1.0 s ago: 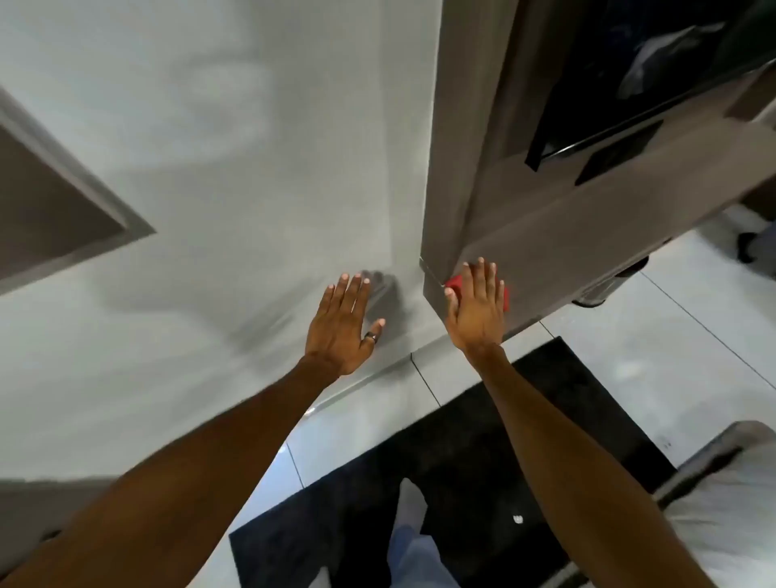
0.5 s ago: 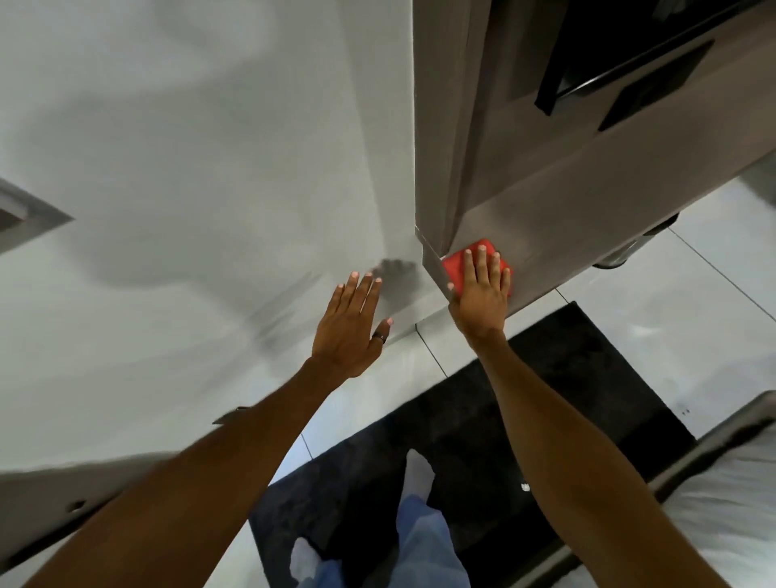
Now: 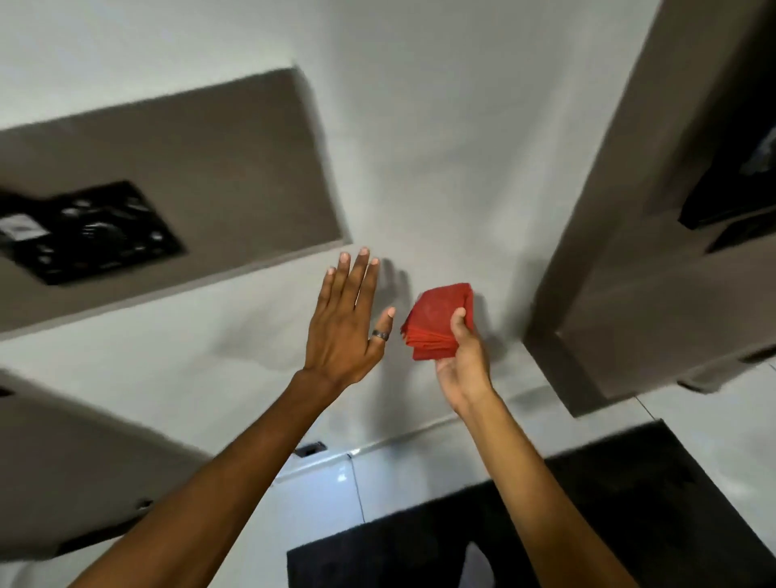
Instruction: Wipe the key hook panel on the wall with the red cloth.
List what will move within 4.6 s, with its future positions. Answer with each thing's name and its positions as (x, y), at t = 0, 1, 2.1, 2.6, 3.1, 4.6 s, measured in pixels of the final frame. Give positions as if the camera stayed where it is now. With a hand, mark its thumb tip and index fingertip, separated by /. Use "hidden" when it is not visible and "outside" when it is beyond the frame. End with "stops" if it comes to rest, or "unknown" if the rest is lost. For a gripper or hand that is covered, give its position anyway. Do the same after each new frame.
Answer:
folded red cloth: (439, 321) (70, 211) (100, 202) (166, 228) (108, 205) (116, 202)
left hand: (388, 306)/(370, 258) outside outside outside outside outside
right hand: (456, 304)/(447, 300) (59, 248)/(11, 192) (73, 241)/(44, 192) (140, 248)/(129, 205) (70, 226)/(46, 182) (75, 222)/(67, 172)

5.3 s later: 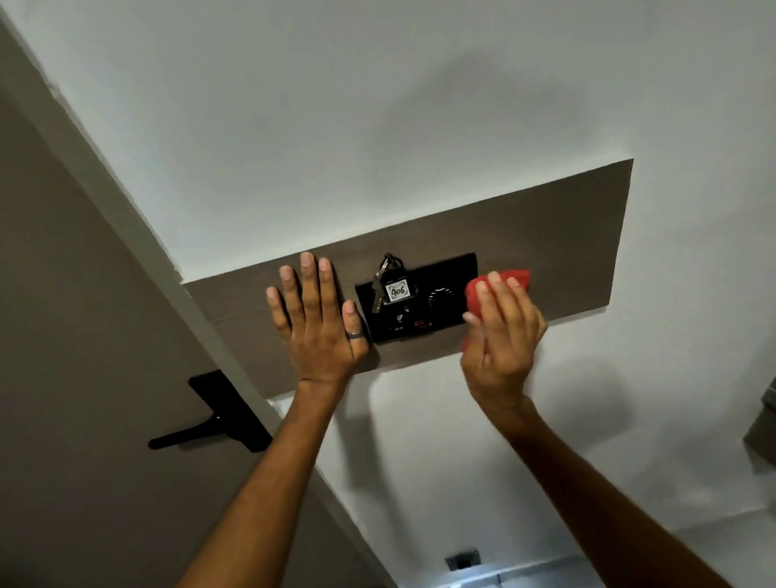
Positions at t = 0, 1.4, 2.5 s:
folded red cloth: (497, 301) (463, 291) (467, 296)
right hand: (472, 303)/(482, 276) (437, 309)/(441, 277) (446, 310)/(446, 281)

